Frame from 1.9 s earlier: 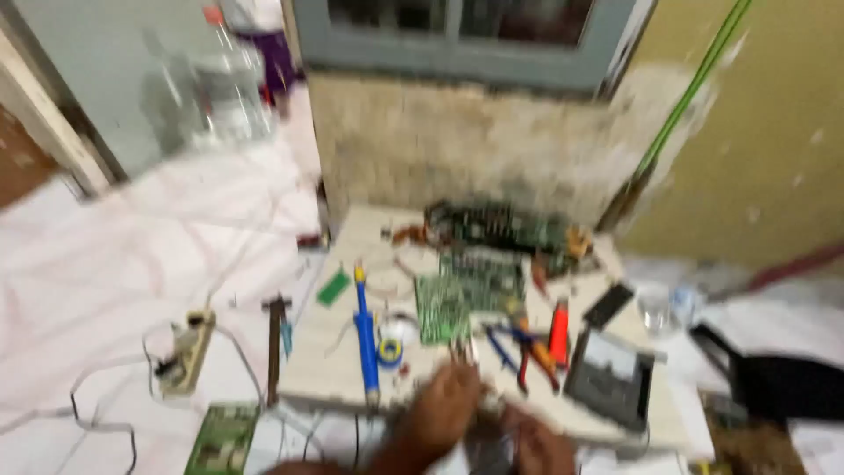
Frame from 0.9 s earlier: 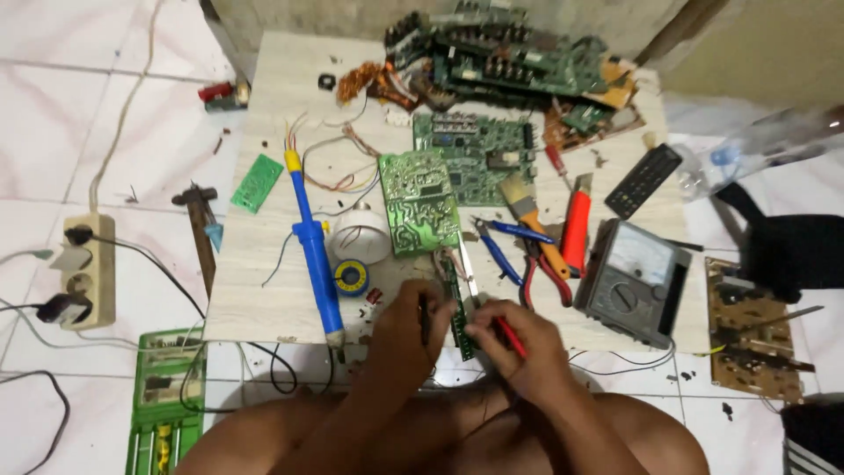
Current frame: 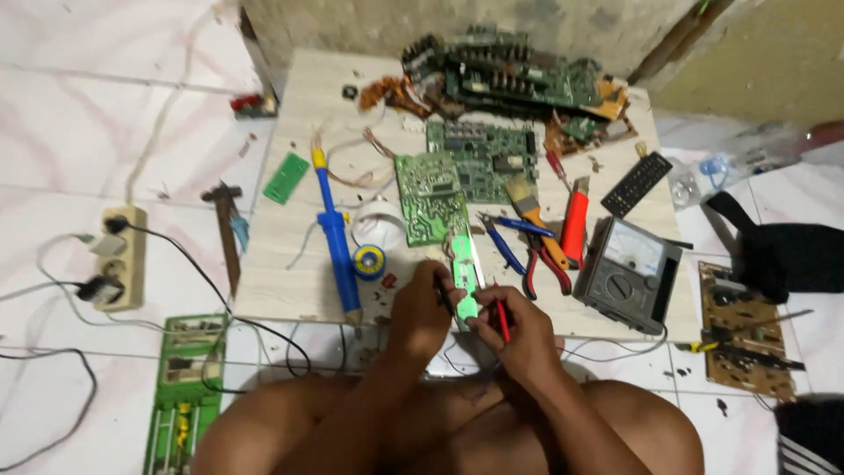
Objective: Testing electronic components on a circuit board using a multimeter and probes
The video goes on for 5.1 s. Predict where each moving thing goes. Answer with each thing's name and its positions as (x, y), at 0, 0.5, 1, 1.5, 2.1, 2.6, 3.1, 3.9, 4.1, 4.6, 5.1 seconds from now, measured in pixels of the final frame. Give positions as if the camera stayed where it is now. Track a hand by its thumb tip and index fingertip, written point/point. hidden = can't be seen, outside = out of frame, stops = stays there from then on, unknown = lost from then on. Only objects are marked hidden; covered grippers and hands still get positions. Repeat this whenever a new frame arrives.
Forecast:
narrow green circuit board: (464, 280) (461, 281) (464, 282) (461, 277) (457, 278) (457, 283) (461, 272) (444, 252) (437, 255) stops
red multimeter probe: (502, 319) (504, 294) (488, 313) (499, 309) (481, 318) (499, 303) (493, 303) (482, 286) (505, 277) (495, 280) (490, 280)
black multimeter probe: (444, 296) (416, 275) (437, 285) (428, 283) (436, 290) (435, 290) (437, 289) (416, 267) (410, 264) (424, 269) (424, 267)
left hand: (462, 292)/(447, 283) (434, 261)/(439, 255) (453, 275)/(452, 259) (444, 273)/(447, 259) (456, 282)/(452, 276) (452, 284)/(450, 277) (455, 281)/(453, 273) (436, 258)/(433, 249) (428, 256)/(425, 248) (441, 263)/(435, 253) (440, 260)/(435, 254)
right hand: (475, 325)/(480, 302) (485, 290)/(479, 279) (458, 309)/(469, 289) (476, 296)/(483, 284) (462, 305)/(473, 293) (461, 304)/(478, 285) (455, 304)/(477, 279) (451, 277)/(473, 256) (483, 264)/(482, 250) (483, 265)/(474, 260) (473, 272)/(470, 265)

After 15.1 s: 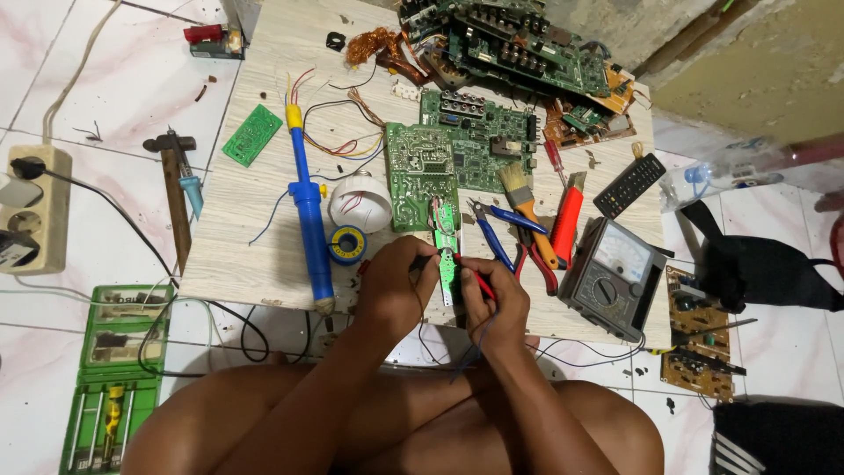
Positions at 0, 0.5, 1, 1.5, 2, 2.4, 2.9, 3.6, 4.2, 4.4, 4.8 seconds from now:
black multimeter probe: (419, 263) (418, 264) (421, 268) (424, 270) (425, 273) (426, 276) (427, 277) stops
left hand: (440, 257)/(435, 248) (439, 257)/(434, 247) (441, 259)/(436, 248) (440, 260)/(436, 254) (442, 261)/(439, 256) (444, 261)/(442, 255) (448, 261)/(443, 253) (450, 263)/(446, 256) stops

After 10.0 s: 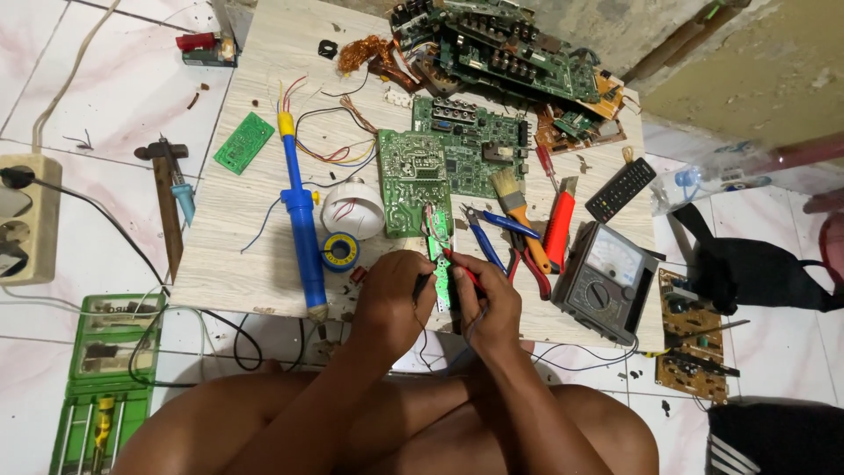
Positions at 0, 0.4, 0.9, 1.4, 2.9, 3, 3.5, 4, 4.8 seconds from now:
narrow green circuit board: (440, 260) (440, 260) (440, 260) (440, 260) (440, 260) (440, 260) (436, 306) (441, 253) (459, 305)
red multimeter probe: (468, 273) (470, 271) (499, 289) (536, 342) (562, 360) (563, 341) (515, 301) (482, 271) (508, 336)
black multimeter probe: (421, 285) (424, 285) (427, 291) (422, 350) (361, 414) (368, 406) (425, 330) (410, 284) (400, 323)
left hand: (438, 270)/(435, 263) (442, 270)/(438, 263) (445, 282)/(442, 273) (439, 337)/(438, 334) (395, 405)/(395, 373) (404, 392)/(408, 363) (456, 325)/(461, 304) (435, 277)/(440, 252) (443, 323)/(431, 297)
right hand: (457, 270)/(452, 257) (459, 270)/(454, 256) (481, 278)/(483, 269) (524, 332)/(528, 320) (534, 361)/(544, 335) (539, 342)/(545, 316) (482, 299)/(492, 284) (444, 286)/(473, 258) (466, 354)/(488, 319)

